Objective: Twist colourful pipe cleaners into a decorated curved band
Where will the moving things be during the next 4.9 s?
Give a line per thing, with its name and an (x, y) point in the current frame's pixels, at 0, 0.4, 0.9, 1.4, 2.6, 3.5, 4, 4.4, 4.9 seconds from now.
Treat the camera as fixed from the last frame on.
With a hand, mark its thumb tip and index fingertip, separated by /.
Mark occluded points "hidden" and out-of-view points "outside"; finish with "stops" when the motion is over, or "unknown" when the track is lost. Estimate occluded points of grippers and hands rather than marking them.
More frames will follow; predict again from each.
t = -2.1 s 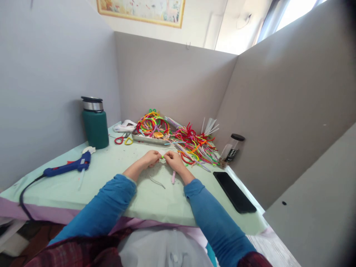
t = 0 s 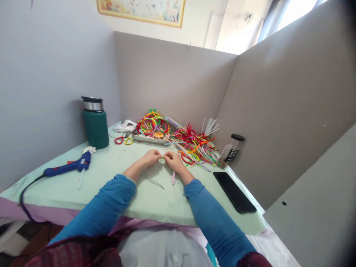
left hand: (165, 156)/(162, 158) (165, 157)/(162, 158) (165, 156)/(161, 159) (165, 155)/(161, 158) (164, 154)/(160, 158) (162, 155)/(161, 155) (161, 153)/(160, 154) stops

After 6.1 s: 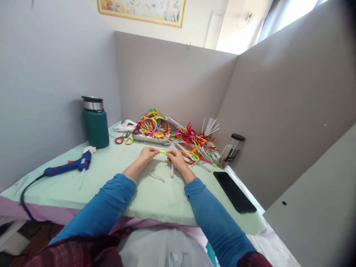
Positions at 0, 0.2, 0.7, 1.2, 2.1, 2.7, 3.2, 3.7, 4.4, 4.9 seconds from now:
headband wrapped in pink and green pipe cleaners: (163, 154) (163, 154) (164, 155) (163, 155) (164, 157) (168, 162) (169, 167) (167, 159) stops
light purple pipe cleaner: hidden hidden hidden hidden hidden (176, 153) (174, 153) (170, 145) (169, 147) (168, 152)
left hand: (161, 151)/(159, 153) (161, 151)/(160, 154) (161, 152)/(161, 155) (162, 152)/(161, 155) (165, 156)/(164, 158) (169, 158)/(166, 163) (170, 166)/(168, 167) (168, 158)/(165, 161) stops
right hand: (168, 155)/(166, 155) (169, 154)/(167, 157) (176, 150)/(174, 153) (189, 156)/(189, 156) unknown

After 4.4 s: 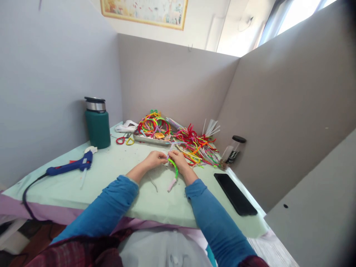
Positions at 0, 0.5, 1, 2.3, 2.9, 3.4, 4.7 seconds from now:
headband wrapped in pink and green pipe cleaners: (170, 160) (170, 160) (170, 158) (169, 156) (158, 146) (163, 148) (166, 161)
light purple pipe cleaner: (171, 148) (169, 154) (166, 155) (167, 161) (163, 163) (163, 178) (160, 186)
left hand: (168, 161)/(167, 162) (168, 161)/(168, 161) (169, 158)/(170, 155) (167, 155)/(167, 156) (160, 146)/(160, 149) (162, 151)/(161, 154) (167, 160)/(164, 162)
right hand: (168, 153)/(170, 157) (168, 153)/(171, 157) (167, 153)/(170, 157) (171, 150)/(169, 153) (166, 155)/(163, 161) stops

